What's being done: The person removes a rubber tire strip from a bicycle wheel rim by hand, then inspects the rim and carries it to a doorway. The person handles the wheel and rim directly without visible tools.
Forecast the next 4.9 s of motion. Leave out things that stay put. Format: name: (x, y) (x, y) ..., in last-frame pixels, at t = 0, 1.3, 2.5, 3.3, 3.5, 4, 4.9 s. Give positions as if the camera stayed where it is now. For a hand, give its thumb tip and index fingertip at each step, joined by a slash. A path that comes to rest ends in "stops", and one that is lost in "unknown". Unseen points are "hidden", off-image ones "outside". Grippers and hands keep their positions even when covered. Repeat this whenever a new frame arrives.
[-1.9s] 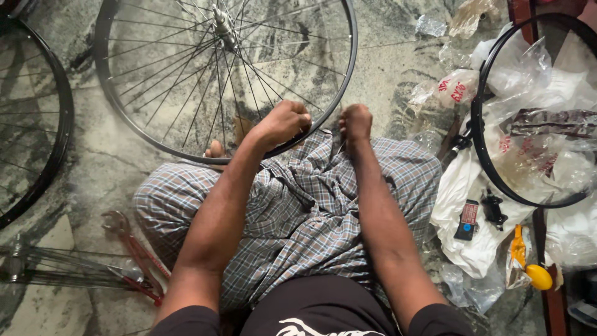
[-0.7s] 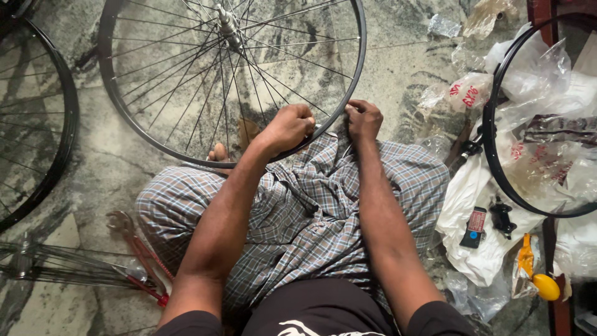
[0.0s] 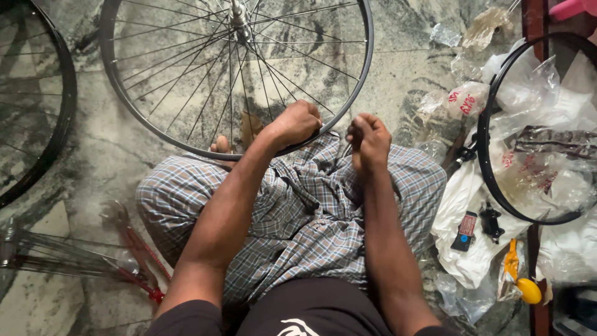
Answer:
left hand: (315, 125)/(316, 130) (322, 120)/(319, 129) (325, 119)/(320, 125) (317, 115)/(310, 124) (326, 120)/(322, 126) (302, 111)/(305, 116) (244, 79)/(244, 80)
right hand: (360, 121)/(360, 120) (324, 132)/(329, 129) (322, 135)/(326, 130) (322, 136)/(324, 131) (322, 135)/(323, 130) (353, 119)/(353, 113) (362, 98)/(360, 97)

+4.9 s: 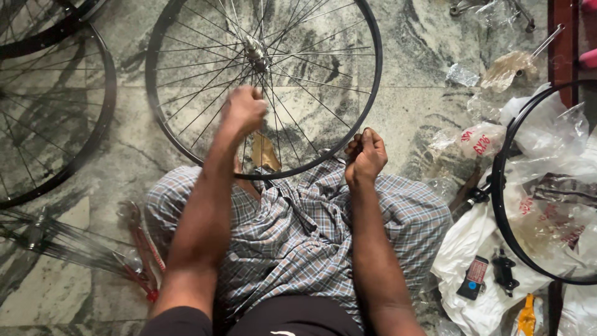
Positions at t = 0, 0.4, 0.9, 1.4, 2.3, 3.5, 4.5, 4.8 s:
black spoked bicycle wheel with silver hub: (261, 61) (260, 59) (255, 56) (254, 53) (254, 50) (255, 44) (253, 49) (254, 50)
left hand: (258, 104)/(259, 105) (280, 51)/(285, 58) (271, 52)/(271, 55) (269, 52)/(277, 61) (303, 85)/(304, 91) (295, 117)/(296, 122) (319, 129)/(309, 131) (319, 124)/(316, 129)
right hand: (369, 130)/(368, 129) (356, 131)/(357, 134) (339, 141)/(342, 147) (332, 144)/(337, 150) (328, 146)/(332, 152) (319, 144)/(322, 151) (358, 145)/(355, 141) (346, 148)/(342, 145)

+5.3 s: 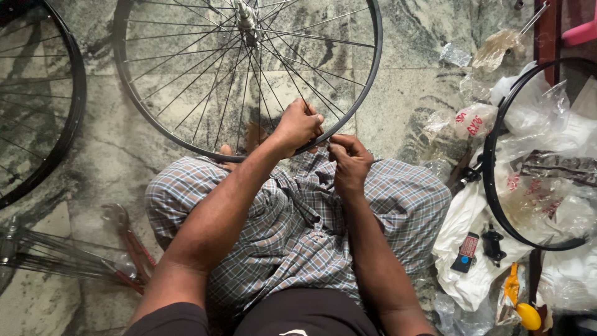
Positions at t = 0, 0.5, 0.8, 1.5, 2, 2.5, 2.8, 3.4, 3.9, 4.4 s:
left hand: (322, 115)/(314, 116) (323, 117)/(314, 117) (324, 118)/(316, 118) (322, 118)/(314, 117) (311, 122)/(309, 125) (327, 124)/(315, 131) (325, 124)/(309, 135) (323, 123)/(307, 137) (320, 137)/(319, 139) (321, 129)/(309, 141)

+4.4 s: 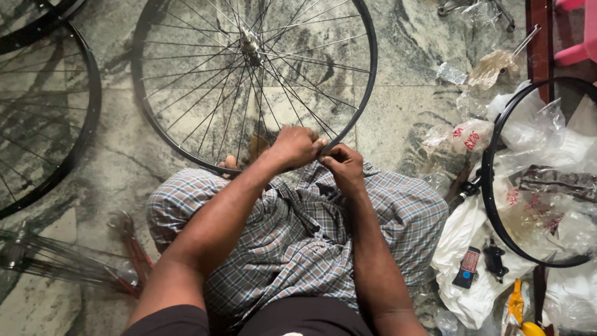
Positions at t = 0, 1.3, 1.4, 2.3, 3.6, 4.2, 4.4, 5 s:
left hand: (322, 141)/(310, 153) (288, 155)/(285, 152) (298, 145)/(295, 143) (321, 143)/(316, 151) (321, 150)/(319, 157) (320, 146)/(314, 155) (318, 138)/(308, 148) (317, 143)/(307, 156)
right hand: (323, 158)/(324, 155) (344, 144)/(341, 145) (342, 145)/(339, 145) (325, 155)/(329, 154) (320, 158)/(323, 155) (321, 158)/(322, 155) (328, 154)/(330, 150) (365, 142)/(368, 137)

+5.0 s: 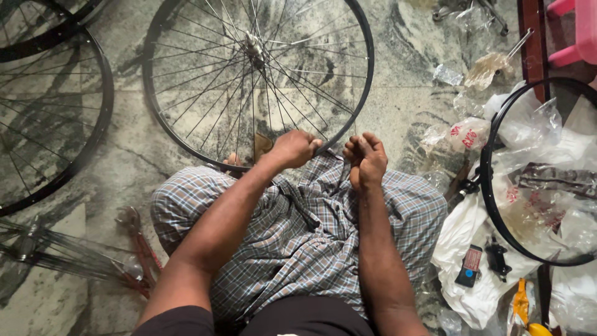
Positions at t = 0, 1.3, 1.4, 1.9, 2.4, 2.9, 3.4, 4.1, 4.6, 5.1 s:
left hand: (317, 140)/(308, 153) (276, 78)/(280, 77) (273, 89)/(275, 80) (295, 123)/(296, 126) (313, 138)/(308, 141) (320, 133)/(311, 130) (321, 132)/(312, 131) (318, 144)/(315, 142) (322, 136)/(316, 145) (326, 139)/(322, 145)
right hand: (363, 140)/(366, 135) (348, 131)/(348, 132) (348, 130)/(348, 131) (347, 129)/(346, 130) (333, 150)/(335, 149) (323, 152)/(325, 151) (321, 154)/(324, 154) (323, 149)/(327, 148) stops

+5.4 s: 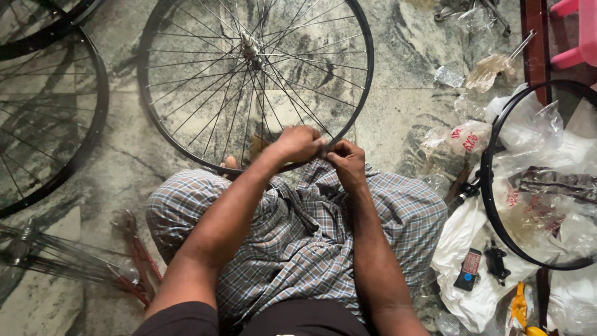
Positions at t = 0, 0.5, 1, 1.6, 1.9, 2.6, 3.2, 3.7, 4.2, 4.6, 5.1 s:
left hand: (326, 141)/(316, 150) (323, 140)/(315, 150) (309, 134)/(313, 134) (315, 132)/(318, 130) (327, 130)/(322, 130) (329, 134)/(323, 142) (323, 134)/(315, 146) (329, 139)/(325, 147) (323, 137)/(314, 151) (328, 137)/(324, 140) (324, 137)/(316, 147)
right hand: (328, 154)/(329, 153) (327, 155)/(327, 153) (359, 141)/(358, 135) (350, 145)/(348, 140) (342, 149)/(344, 144) (330, 152)/(334, 148) (327, 151)/(330, 150) stops

